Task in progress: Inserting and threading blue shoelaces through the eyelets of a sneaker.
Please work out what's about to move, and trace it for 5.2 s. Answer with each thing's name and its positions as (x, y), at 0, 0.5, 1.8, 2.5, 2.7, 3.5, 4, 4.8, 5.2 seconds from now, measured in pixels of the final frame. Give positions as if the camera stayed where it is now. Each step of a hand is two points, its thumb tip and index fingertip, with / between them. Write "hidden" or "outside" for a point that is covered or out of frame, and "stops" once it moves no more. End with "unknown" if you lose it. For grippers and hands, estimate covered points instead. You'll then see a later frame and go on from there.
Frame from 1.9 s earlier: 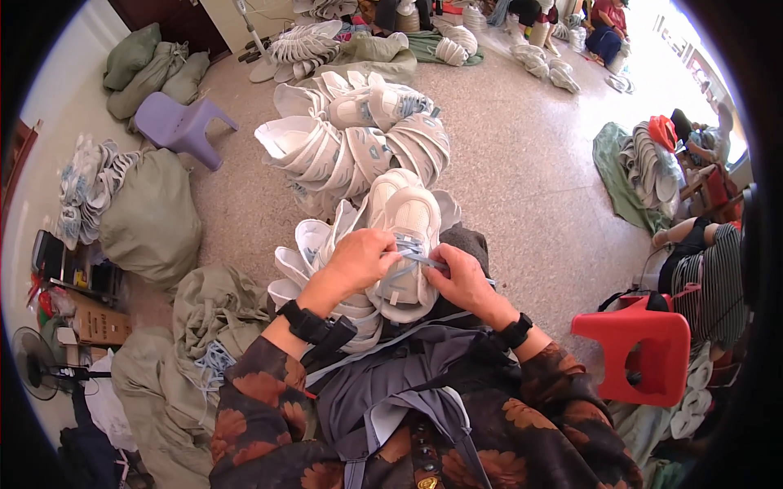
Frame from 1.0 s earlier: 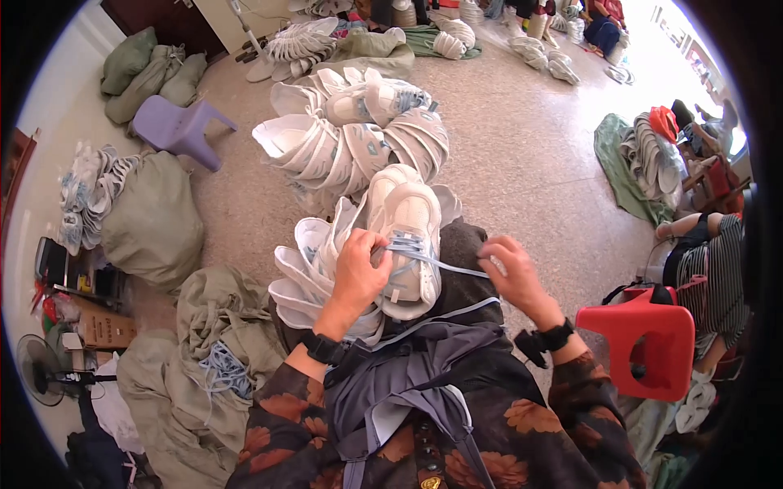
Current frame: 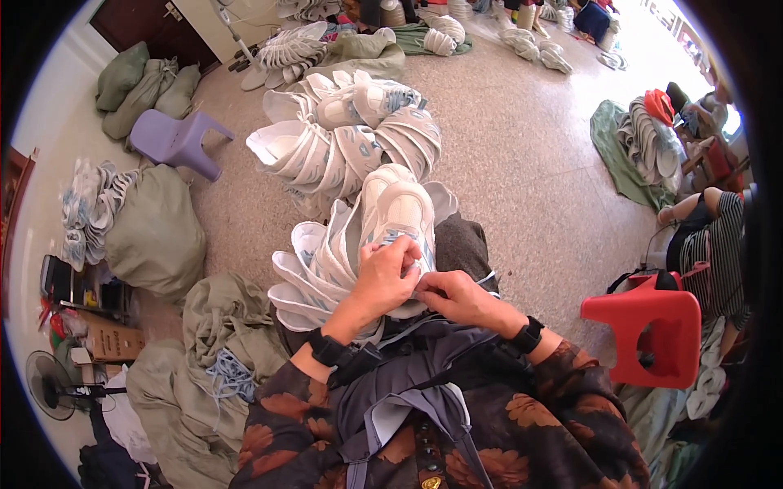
left hand: (413, 267)/(412, 257) (255, 246)/(263, 235) (351, 268)/(362, 260) (374, 245)/(377, 247) (376, 247)/(378, 248) (425, 281)/(419, 262) (411, 262)/(412, 260) (389, 267)/(393, 251) (391, 272)/(392, 255)
right hand: (421, 298)/(421, 295) (509, 257)/(511, 280) (457, 264)/(449, 263) (422, 248)/(419, 249) (439, 261)/(441, 265) (431, 261)/(432, 257) (425, 288)/(428, 258) (419, 266)/(425, 262) (419, 279)/(432, 270)

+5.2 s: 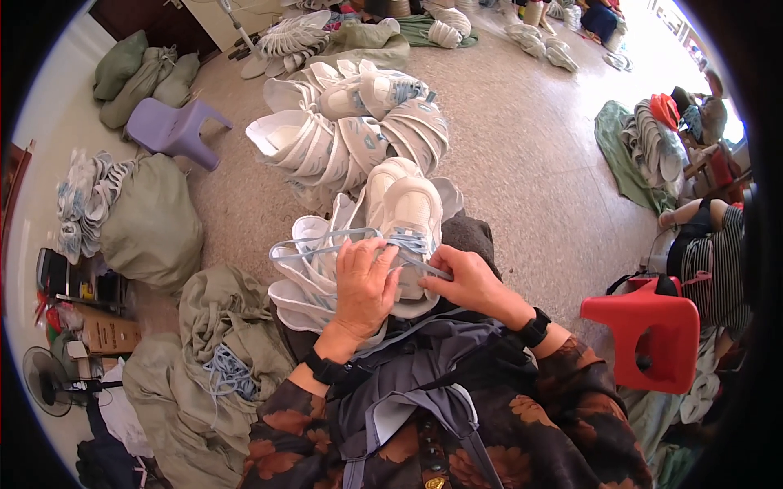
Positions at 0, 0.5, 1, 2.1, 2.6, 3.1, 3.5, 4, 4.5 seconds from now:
left hand: (397, 271)/(398, 254) (268, 277)/(269, 275) (296, 314)/(289, 301) (382, 258)/(377, 257) (385, 233)/(378, 227) (404, 251)/(396, 247) (406, 249)/(401, 247) (389, 260)/(375, 252) (384, 275)/(377, 262)
right hand: (426, 279)/(438, 270) (438, 276)/(446, 271) (431, 273)/(433, 247) (492, 259)/(494, 256) (497, 259)/(496, 244) (434, 267)/(437, 259) (438, 271)/(443, 266) (471, 279)/(481, 276) (482, 276)/(485, 267)

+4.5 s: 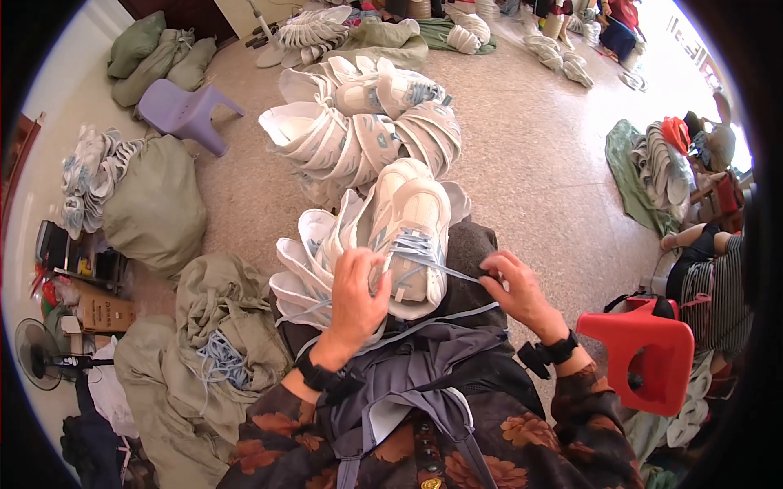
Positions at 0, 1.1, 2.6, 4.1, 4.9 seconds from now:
light blue shoelace: (414, 248) (417, 248) (398, 245) (386, 256) (419, 247)
left hand: (388, 274)/(382, 260) (388, 278)/(400, 271) (408, 260)/(416, 252) (403, 255)/(416, 251) (411, 256)/(413, 247)
right hand: (484, 283)/(488, 274) (444, 277)/(443, 276) (418, 257)/(428, 259) (429, 250)/(427, 258) (477, 263)/(482, 269)

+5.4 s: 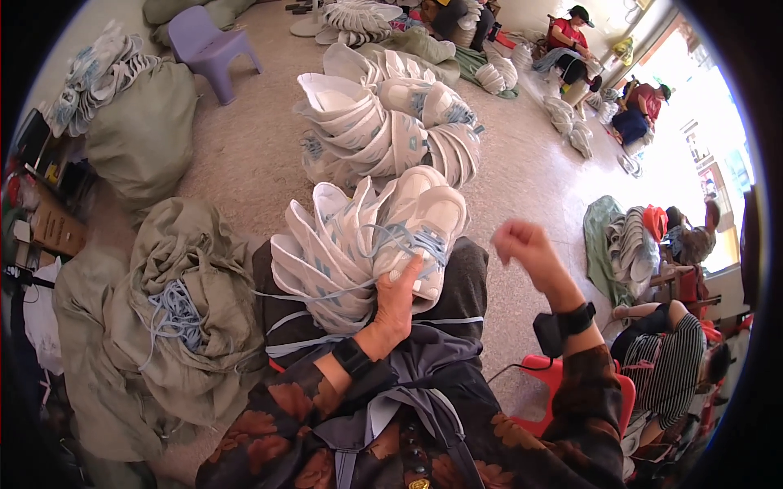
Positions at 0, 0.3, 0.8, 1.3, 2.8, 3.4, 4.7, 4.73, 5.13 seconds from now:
light blue shoelace: (426, 244) (413, 237) (399, 234) (396, 234) (424, 249) (424, 250) (425, 238) stops
left hand: (416, 257)/(418, 251) (415, 257)/(414, 246) (413, 259)/(413, 249) (410, 261)/(413, 255) (402, 263)/(412, 258) (401, 285)/(389, 286) (419, 271)/(427, 266) (418, 271)/(427, 267) (415, 283)/(430, 278)
right hand: (490, 246)/(489, 251) (430, 243)/(430, 243) (425, 251)/(423, 245) (417, 247)/(422, 247) (465, 266)/(466, 268) (454, 288)/(451, 297) (439, 264)/(433, 274) (438, 267)/(434, 278) (430, 287)/(432, 284)

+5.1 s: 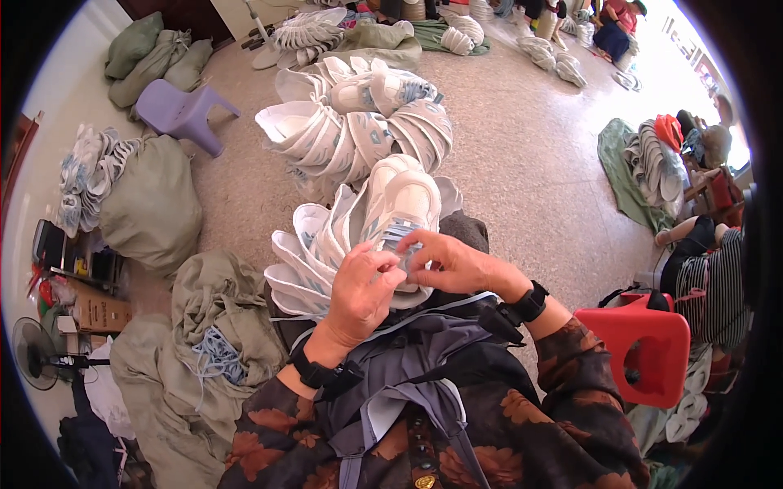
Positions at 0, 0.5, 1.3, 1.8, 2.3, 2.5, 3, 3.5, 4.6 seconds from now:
left hand: (393, 278)/(403, 270) (396, 283)/(401, 263) (379, 289)/(385, 279) (390, 264)/(398, 255) (393, 267)/(405, 257) stops
right hand: (415, 277)/(418, 273) (414, 288)/(419, 285) (658, 225)/(649, 227) (496, 254)/(489, 250) (428, 267)/(432, 269) (429, 281)/(431, 280) (433, 262)/(431, 258) (427, 254)/(429, 251) (405, 246)/(409, 243)

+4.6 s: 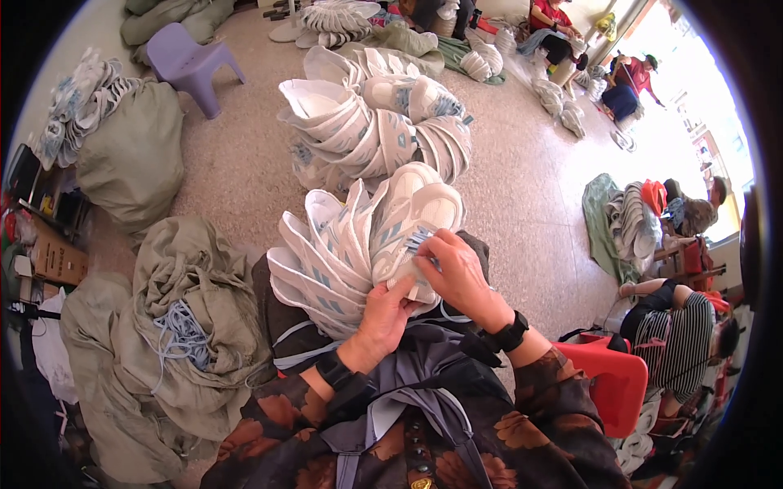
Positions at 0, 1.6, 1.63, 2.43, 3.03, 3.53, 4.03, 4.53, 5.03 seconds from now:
light blue shoelace: (418, 242) (421, 242) (422, 242) (425, 251) (422, 252) (428, 253) (405, 255) (419, 250) (423, 249)
left hand: (410, 275)/(414, 263) (404, 259)/(409, 252) (403, 257)/(407, 251) (394, 261)/(387, 258) (400, 257)/(390, 254) (367, 248)/(368, 243) (433, 291)/(431, 278) (432, 292)/(432, 270) (434, 292)/(433, 270)
right hand: (426, 255)/(430, 253) (438, 256)/(437, 253) (438, 253)/(437, 251) (448, 290)/(454, 289) (431, 283)/(443, 287) (533, 278)/(526, 296) (621, 290)/(615, 286) (451, 287)/(444, 287) (449, 273)/(451, 272)

